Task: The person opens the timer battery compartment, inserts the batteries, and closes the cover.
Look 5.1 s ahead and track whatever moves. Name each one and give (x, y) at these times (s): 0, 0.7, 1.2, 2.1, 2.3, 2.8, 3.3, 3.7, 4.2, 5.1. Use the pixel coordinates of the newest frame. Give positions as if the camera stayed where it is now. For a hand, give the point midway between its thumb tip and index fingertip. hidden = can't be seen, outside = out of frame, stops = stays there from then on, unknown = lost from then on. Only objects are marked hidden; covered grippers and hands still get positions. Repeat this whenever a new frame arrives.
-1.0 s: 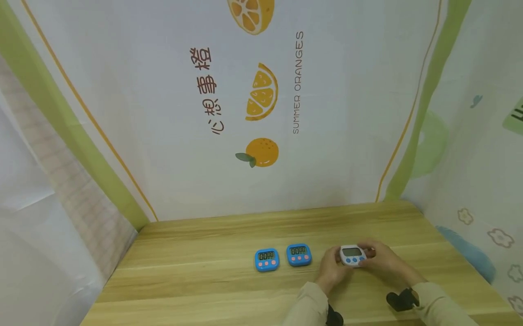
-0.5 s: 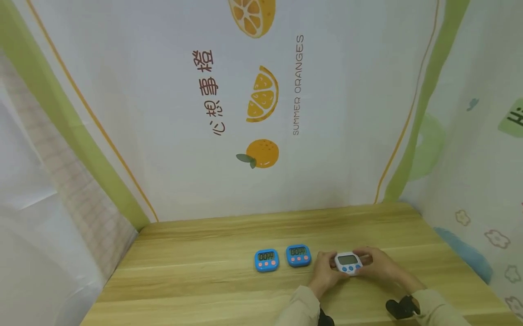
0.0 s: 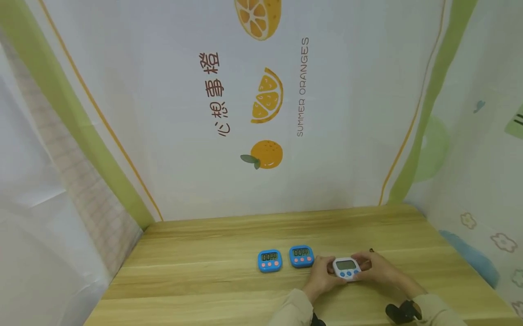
white digital timer: (346, 268) (337, 262) (322, 252) (309, 251) (309, 247) (301, 236) (295, 240) (298, 247) (299, 240) (299, 242)
left hand: (337, 270) (327, 262) (312, 253) (296, 253) (298, 253) (288, 235) (285, 232) (291, 237) stops
right hand: (349, 268) (341, 261) (329, 253) (315, 248) (315, 246) (308, 243) (304, 237) (301, 241) (304, 234) (300, 236)

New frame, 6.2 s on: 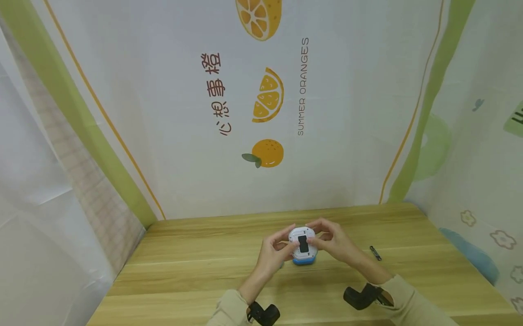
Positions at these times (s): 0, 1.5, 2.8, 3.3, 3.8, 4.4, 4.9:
white battery cover: (312, 240) (323, 238) (330, 270) stops
right hand: (303, 235) (313, 236) (322, 263) (321, 267) (322, 266) (340, 240) (365, 241)

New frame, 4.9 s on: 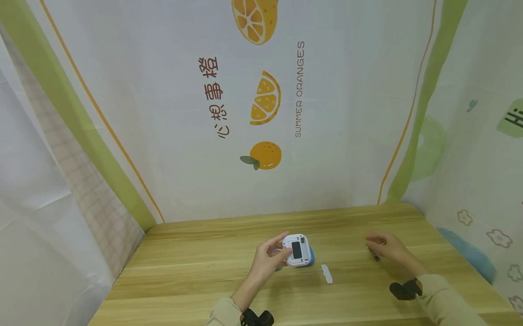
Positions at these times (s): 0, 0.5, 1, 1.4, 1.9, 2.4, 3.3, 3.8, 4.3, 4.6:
small black battery: (374, 255) (374, 254) (373, 253) (372, 253) (361, 244) (336, 234) (304, 245) stops
right hand: (363, 242) (373, 252) (372, 255) (371, 256) (358, 247) (334, 237) (302, 247) (302, 249) (302, 254) (303, 254)

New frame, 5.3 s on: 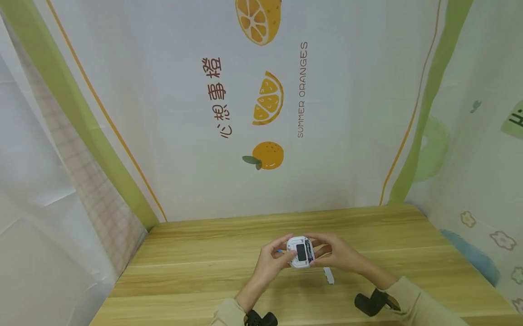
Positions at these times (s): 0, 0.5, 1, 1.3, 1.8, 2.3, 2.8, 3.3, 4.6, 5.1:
white battery cover: (328, 275) (328, 275) (328, 275) (328, 275) (328, 275) (328, 275) (328, 275) (328, 273) (333, 271) (326, 259)
right hand: (302, 250) (304, 252) (302, 248) (301, 249) (302, 250) (313, 244) (323, 263) (323, 274) (328, 267) (320, 253)

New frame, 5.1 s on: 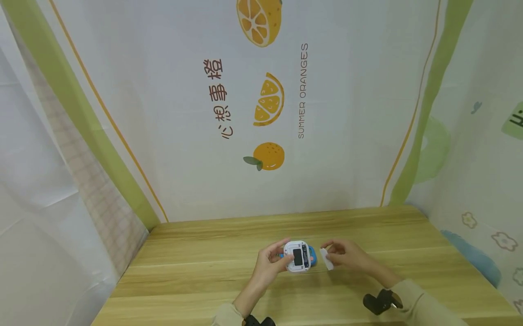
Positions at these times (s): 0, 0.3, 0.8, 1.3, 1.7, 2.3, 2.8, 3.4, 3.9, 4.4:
white digital timer: (297, 256) (297, 255) (297, 254) (298, 252) (300, 251) (301, 253) (302, 252) (300, 249) (298, 249) (297, 240)
white battery cover: (327, 259) (319, 251) (311, 252) (309, 250) (310, 250) (311, 252) (311, 250) (310, 249) hidden hidden
left hand: (287, 249) (288, 248) (288, 246) (288, 245) (290, 244) (291, 245) (291, 244) (290, 240) (287, 239) (287, 235)
right hand: (321, 253) (314, 245) (305, 245) stops

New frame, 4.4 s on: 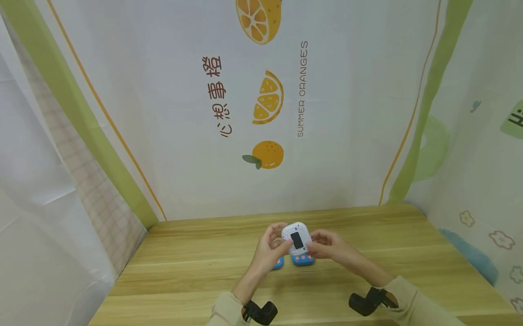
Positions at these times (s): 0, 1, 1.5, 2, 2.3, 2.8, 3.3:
white digital timer: (297, 239) (305, 238) (310, 239) (321, 239) (328, 244) (333, 246) (334, 250)
left hand: (286, 234) (291, 239) (296, 242) (308, 242) (316, 247) (321, 250) (320, 254)
right hand: (303, 245) (311, 239) (314, 240) (323, 240) (331, 244) (335, 246) (336, 252)

